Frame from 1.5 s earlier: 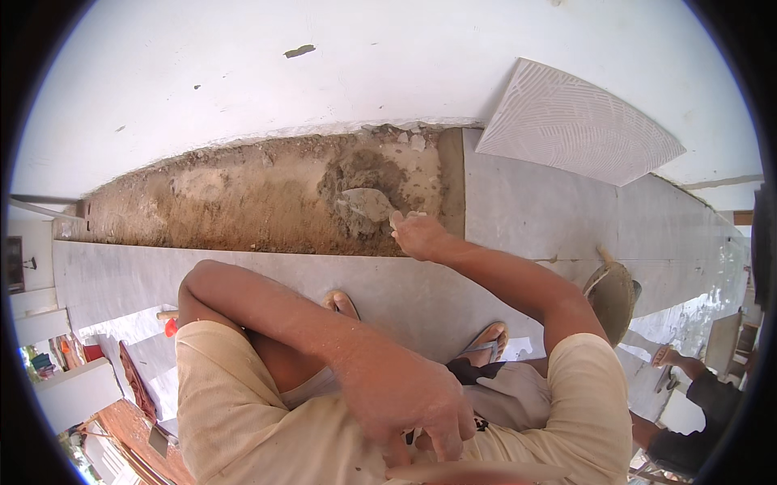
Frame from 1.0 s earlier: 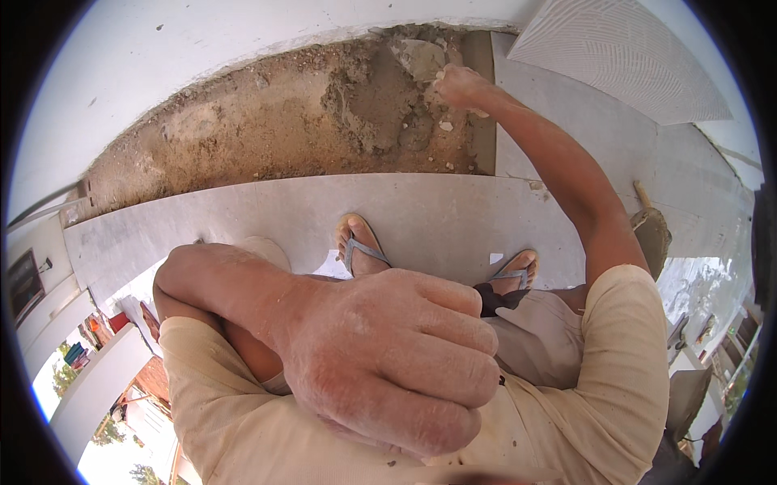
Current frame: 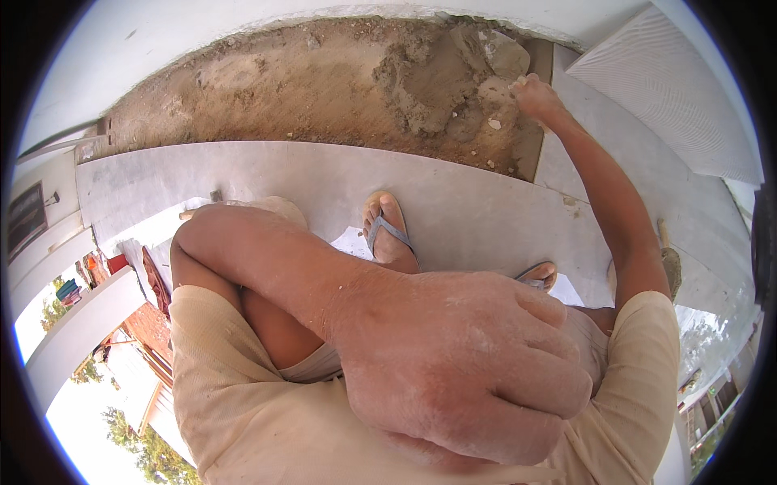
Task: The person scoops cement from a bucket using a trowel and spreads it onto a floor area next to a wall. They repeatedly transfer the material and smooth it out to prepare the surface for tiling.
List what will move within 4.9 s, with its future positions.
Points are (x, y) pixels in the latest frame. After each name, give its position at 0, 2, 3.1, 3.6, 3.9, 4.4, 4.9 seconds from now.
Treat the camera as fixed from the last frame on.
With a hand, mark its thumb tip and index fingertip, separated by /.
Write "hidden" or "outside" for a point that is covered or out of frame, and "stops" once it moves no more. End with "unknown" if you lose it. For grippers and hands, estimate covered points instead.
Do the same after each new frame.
trowel with wooden handle: (507, 61) (537, 111) (548, 118) (548, 119) (534, 114) (536, 130) (578, 161)
right hand: (517, 85)/(526, 84) (528, 143)/(536, 147) (528, 146)/(536, 145) (531, 149)/(540, 149) (536, 152)/(544, 150) (549, 169)/(555, 164) (578, 209)/(583, 202)

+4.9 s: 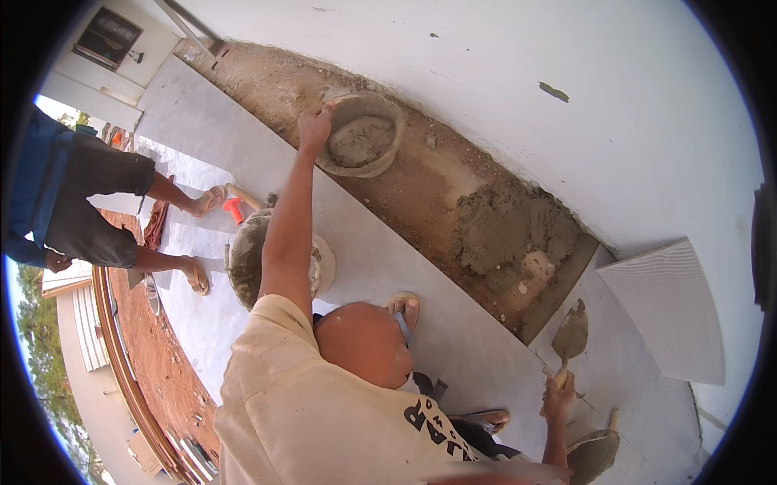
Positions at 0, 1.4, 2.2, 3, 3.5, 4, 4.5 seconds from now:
trowel with wooden handle: (569, 341) (569, 388) (563, 379) stops
small cement bucket with wire handle: (359, 135) (564, 321) (565, 232) (445, 200) (421, 188) (556, 187) (642, 431)
left hand: (329, 104)/(324, 120) (584, 325)/(549, 314) (518, 201)/(493, 210) (395, 175)/(399, 180) (386, 175)/(391, 180) (516, 142)/(501, 149) unknown
right hand: (551, 377)/(557, 374) (576, 328)/(566, 304) (626, 291)/(615, 287) (474, 162)/(490, 163) (454, 168)/(469, 166) (637, 268)/(600, 248) (593, 450)/(610, 426)

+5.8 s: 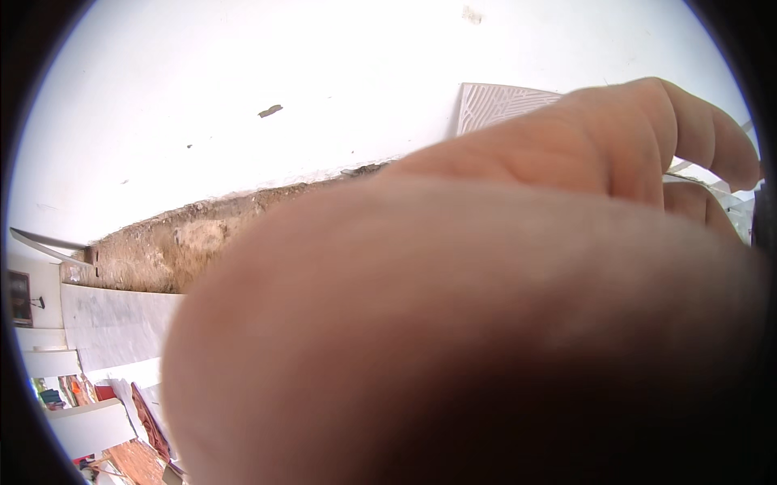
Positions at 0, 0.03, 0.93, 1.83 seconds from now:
left hand: (514, 328)/(514, 284) (509, 316)/(509, 272) (405, 171)/(398, 104) (238, 15)/(172, 42)
right hand: (476, 275)/(476, 266) (474, 275)/(475, 266) (432, 269)/(433, 259) (416, 276)/(414, 266)

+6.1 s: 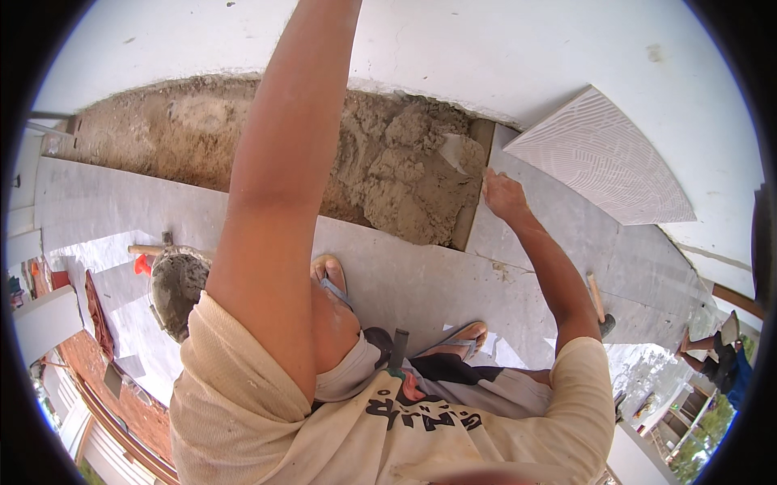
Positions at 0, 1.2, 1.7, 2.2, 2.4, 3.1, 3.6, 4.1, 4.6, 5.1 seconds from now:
trowel with wooden handle: (465, 159) (420, 210) (406, 142) (430, 122) (437, 122) (427, 126) (456, 129) (435, 121) (425, 110) (424, 113)
right hand: (486, 185)/(490, 177) (460, 232)/(464, 222) (429, 161)/(439, 156) (440, 144)/(449, 149) (452, 150)/(455, 153) (441, 149)/(449, 156) (465, 157)/(464, 158) (461, 152)/(461, 159) (439, 142)/(443, 150) (442, 142)/(447, 144)

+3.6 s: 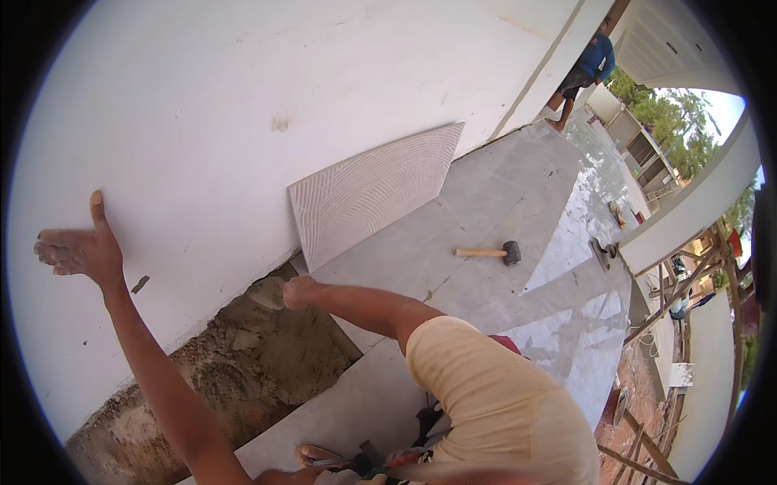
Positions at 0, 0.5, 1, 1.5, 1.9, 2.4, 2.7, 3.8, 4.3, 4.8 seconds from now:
trowel with wooden handle: (271, 293) (254, 305) (239, 310) (237, 316) (241, 312) (259, 316) (314, 327) (312, 386) (285, 359) (297, 387)
left hand: (99, 188)/(40, 234) (81, 204)/(39, 243) (75, 213)/(31, 250) (106, 263)/(71, 260) (118, 267)/(68, 271) (120, 266)/(70, 257) (90, 271)/(48, 271) unknown
right hand: (294, 303)/(295, 303) (288, 304)/(294, 307) (266, 318)/(275, 318) (264, 320)/(270, 315) (268, 318)/(274, 306) (288, 323)/(295, 312) (345, 349)/(347, 337) (328, 416)/(329, 400) (314, 376)/(304, 361) (329, 390)/(315, 380)

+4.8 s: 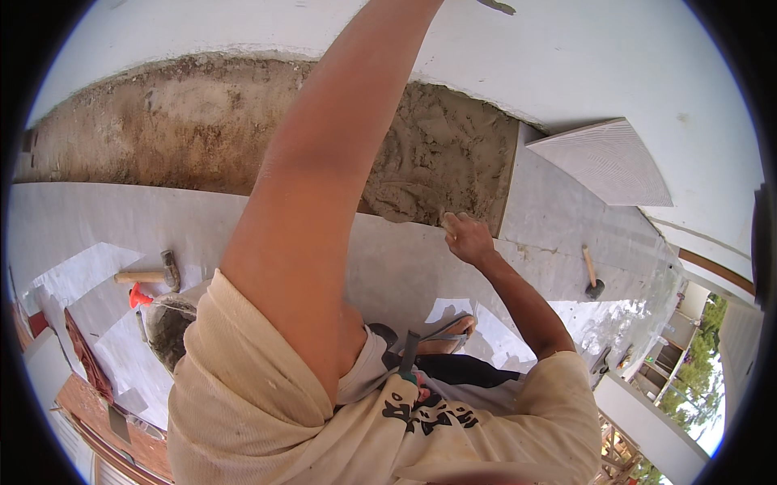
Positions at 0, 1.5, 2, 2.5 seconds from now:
trowel with wooden handle: (427, 206) (425, 123) (425, 114) (498, 141)
right hand: (451, 236)/(449, 218) (426, 145)/(424, 157) (436, 141)/(446, 143) (496, 163)/(504, 166)

